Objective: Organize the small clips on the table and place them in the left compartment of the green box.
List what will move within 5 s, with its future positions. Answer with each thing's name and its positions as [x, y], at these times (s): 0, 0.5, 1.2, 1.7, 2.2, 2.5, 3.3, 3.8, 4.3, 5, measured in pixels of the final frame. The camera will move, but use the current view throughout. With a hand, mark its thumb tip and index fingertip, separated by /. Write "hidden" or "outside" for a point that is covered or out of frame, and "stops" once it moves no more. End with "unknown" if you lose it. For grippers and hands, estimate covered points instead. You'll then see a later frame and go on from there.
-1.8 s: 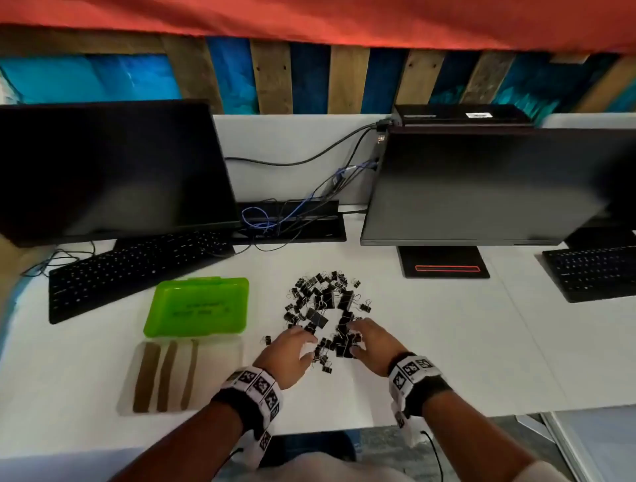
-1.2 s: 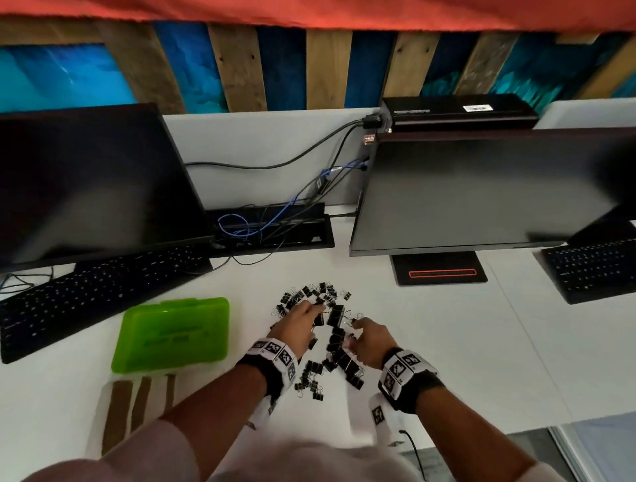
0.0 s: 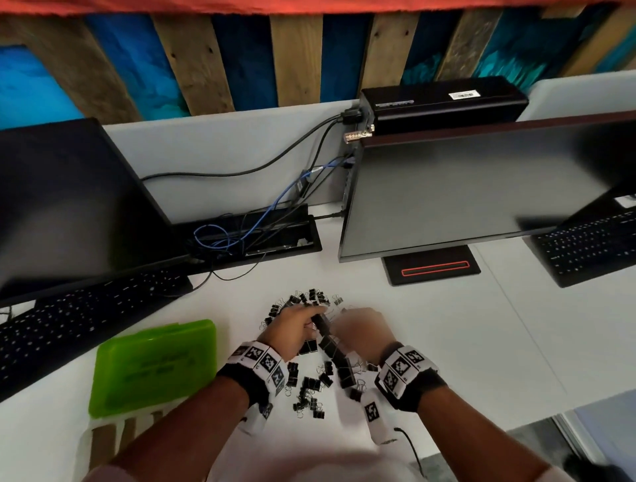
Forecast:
large black binder clip: hidden [395, 342] [436, 347] [426, 340] stops
large black binder clip: [345, 374] [405, 372] [441, 376] [446, 373] stops
large black binder clip: hidden hidden [422, 360] [402, 353] stops
left hand: [313, 329]/[327, 304] [349, 366]/[356, 367] [414, 350]/[421, 357] [395, 341]/[435, 317] [359, 390]/[357, 377] [328, 363]/[326, 362] [270, 338]/[275, 318] [272, 309]/[291, 293] [273, 310]/[284, 306] [269, 334]/[280, 327]
right hand: [334, 329]/[337, 333] [412, 353]/[413, 361] [459, 358]/[460, 366] [463, 344]/[461, 336] [382, 369]/[370, 341] [365, 359]/[358, 363] [291, 319]/[275, 301] [308, 318]/[301, 319] [297, 344]/[290, 348] [302, 341]/[299, 347]

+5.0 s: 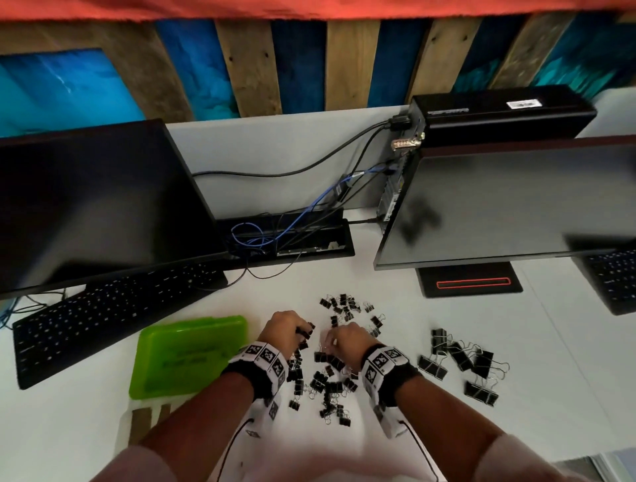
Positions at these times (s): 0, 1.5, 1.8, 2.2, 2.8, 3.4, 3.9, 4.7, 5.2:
bunch of medium black binder clips: hidden [450, 427] [440, 441] [424, 445] [424, 445] hidden hidden [405, 425] [409, 421]
left hand: [299, 335]/[311, 329] [408, 417]/[429, 376] [407, 426]/[420, 400] [376, 392]/[386, 382] [288, 379]/[292, 361] [297, 383]/[286, 382] [326, 370]/[321, 355] [381, 407]/[388, 385] [374, 400]/[402, 380]
right hand: [332, 346]/[328, 352] [441, 432]/[440, 385] [424, 441]/[427, 403] [417, 417]/[413, 383] [335, 394]/[331, 397] [356, 366]/[347, 360] [350, 364]/[345, 354] [415, 407]/[406, 401] [447, 400]/[443, 395]

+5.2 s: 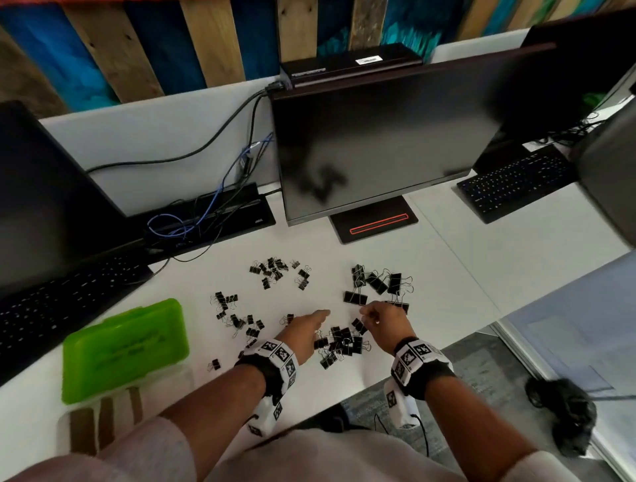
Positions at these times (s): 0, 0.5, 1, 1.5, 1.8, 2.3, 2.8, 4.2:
left hand: [308, 334]/[329, 312] [274, 323]/[285, 302] [278, 356]/[286, 351] [287, 375]/[291, 368] [255, 361]/[256, 357] [224, 339]/[234, 322] [233, 338]/[237, 329] [265, 359]/[254, 333]
right hand: [366, 315]/[363, 313] [342, 311]/[333, 308] [299, 329]/[278, 313] [288, 329]/[276, 319] [288, 330]/[276, 333] [288, 318]/[273, 317] [286, 328]/[281, 333] [273, 349]/[266, 342]

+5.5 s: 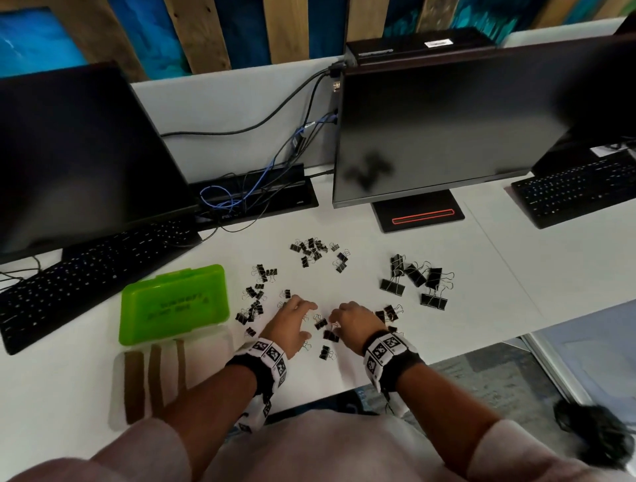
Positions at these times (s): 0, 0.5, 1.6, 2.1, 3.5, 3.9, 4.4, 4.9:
bunch of medium black binder clips: [387, 316] [354, 330] [362, 317] stops
bunch of smaller black binder clips: hidden hidden hidden hidden hidden hidden [295, 249] [305, 319]
left hand: [307, 332]/[317, 307] [317, 342]/[322, 334] [270, 354]/[275, 342] [255, 312]/[268, 302] [268, 271]/[273, 254] [263, 272]/[278, 253] [270, 275]/[276, 275] [259, 278]/[268, 277]
right hand: [339, 325]/[333, 319] [362, 312]/[359, 311] [300, 370]/[274, 345] [303, 349]/[285, 340] [311, 254]/[305, 249] [299, 251]/[289, 232] [300, 248]/[292, 249] [311, 317]/[304, 316]

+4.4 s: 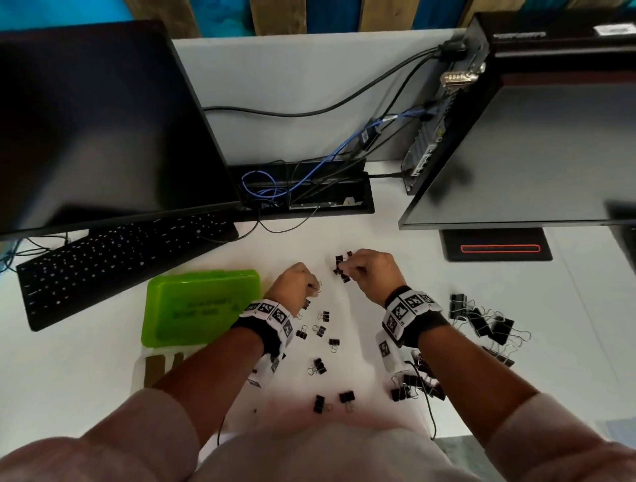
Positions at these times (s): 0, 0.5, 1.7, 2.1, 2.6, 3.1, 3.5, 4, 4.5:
bunch of smaller black binder clips: [343, 267] [344, 354] [325, 385] stops
left hand: [309, 292]/[316, 293] [297, 293]/[308, 295] [262, 345]/[288, 318] [267, 334]/[283, 331] [279, 307]/[277, 296] [278, 311]/[286, 307] [281, 300]/[283, 295] [292, 311]/[294, 304] [311, 385]/[316, 361]
right hand: [350, 270]/[341, 270] [353, 359]/[345, 355] [340, 411]/[332, 361] [341, 339]/[334, 333] [355, 291]/[355, 298] [361, 262]/[362, 243] [365, 259]/[367, 269] [356, 312]/[358, 318] [349, 371]/[347, 377]

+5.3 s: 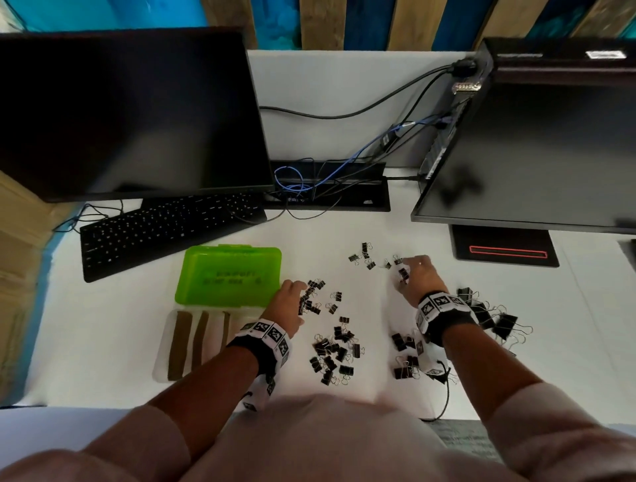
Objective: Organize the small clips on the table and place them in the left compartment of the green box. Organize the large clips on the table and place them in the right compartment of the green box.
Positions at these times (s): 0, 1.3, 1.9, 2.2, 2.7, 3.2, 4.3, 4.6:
bunch of tiny black binder clips: [315, 297] [317, 299] [321, 299] [325, 298] [326, 295] [322, 298] [337, 299] [335, 281]
left hand: [303, 320]/[306, 287] [291, 343]/[317, 280] [291, 347]/[328, 282] [289, 341]/[327, 283] [280, 337]/[318, 282] [287, 307]/[318, 263] [321, 303]/[324, 294] [330, 286]/[329, 275]
right hand: [402, 282]/[406, 264] [402, 276]/[406, 252] [354, 311]/[343, 261] [342, 320]/[335, 275] [361, 268]/[349, 244] [341, 314]/[323, 274] [353, 313]/[347, 298] [350, 294]/[344, 281]

